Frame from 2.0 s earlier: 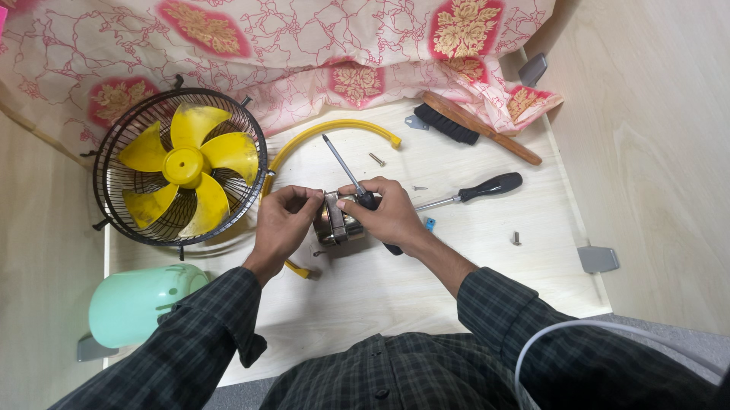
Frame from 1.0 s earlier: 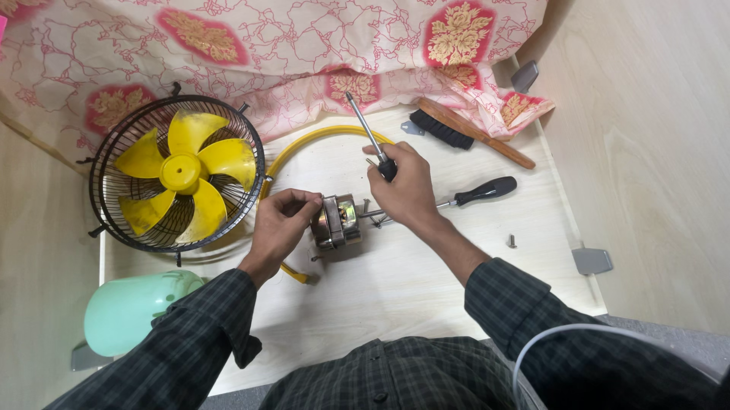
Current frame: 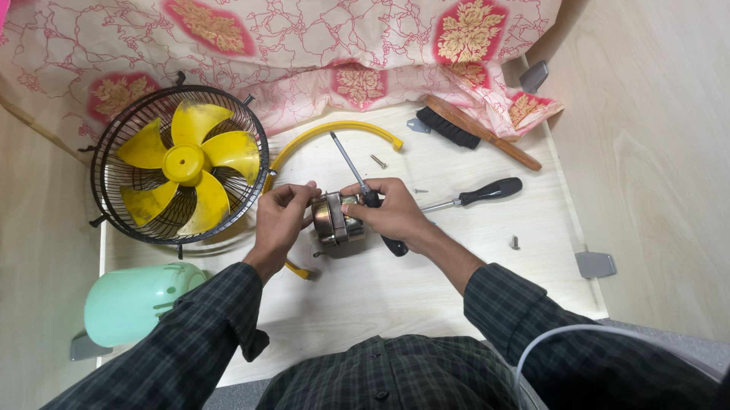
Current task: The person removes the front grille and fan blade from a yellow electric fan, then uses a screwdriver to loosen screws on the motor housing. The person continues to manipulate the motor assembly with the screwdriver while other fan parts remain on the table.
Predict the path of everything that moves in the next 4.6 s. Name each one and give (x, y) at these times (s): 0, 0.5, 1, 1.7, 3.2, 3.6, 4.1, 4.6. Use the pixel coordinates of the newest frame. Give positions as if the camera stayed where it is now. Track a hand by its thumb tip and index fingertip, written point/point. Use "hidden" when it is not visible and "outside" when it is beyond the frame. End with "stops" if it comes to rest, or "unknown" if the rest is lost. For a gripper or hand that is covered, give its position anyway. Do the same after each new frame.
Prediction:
black-handled Phillips screwdriver: (368, 194) (415, 180) (412, 185) (411, 178) (365, 185) (364, 192) stops
left hand: (314, 189)/(318, 195) (321, 201)/(324, 194) (321, 201)/(326, 196) (319, 200)/(325, 196) (314, 202)/(319, 192) (316, 202)/(321, 196) (319, 198)/(321, 196) (318, 195)/(320, 195)
right hand: (343, 210)/(343, 199) (422, 194)/(398, 181) (422, 201)/(394, 185) (422, 188)/(400, 164) (341, 203)/(344, 198) stops

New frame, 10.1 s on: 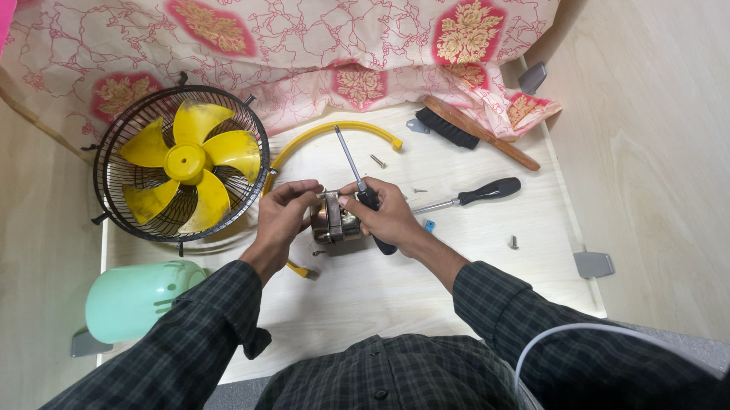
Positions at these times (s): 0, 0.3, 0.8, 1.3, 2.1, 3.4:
left hand: (317, 197)/(319, 188) (316, 188)/(319, 189) (317, 190)/(322, 189) (310, 183)/(320, 190) (315, 186)/(322, 188) (315, 195)/(319, 189)

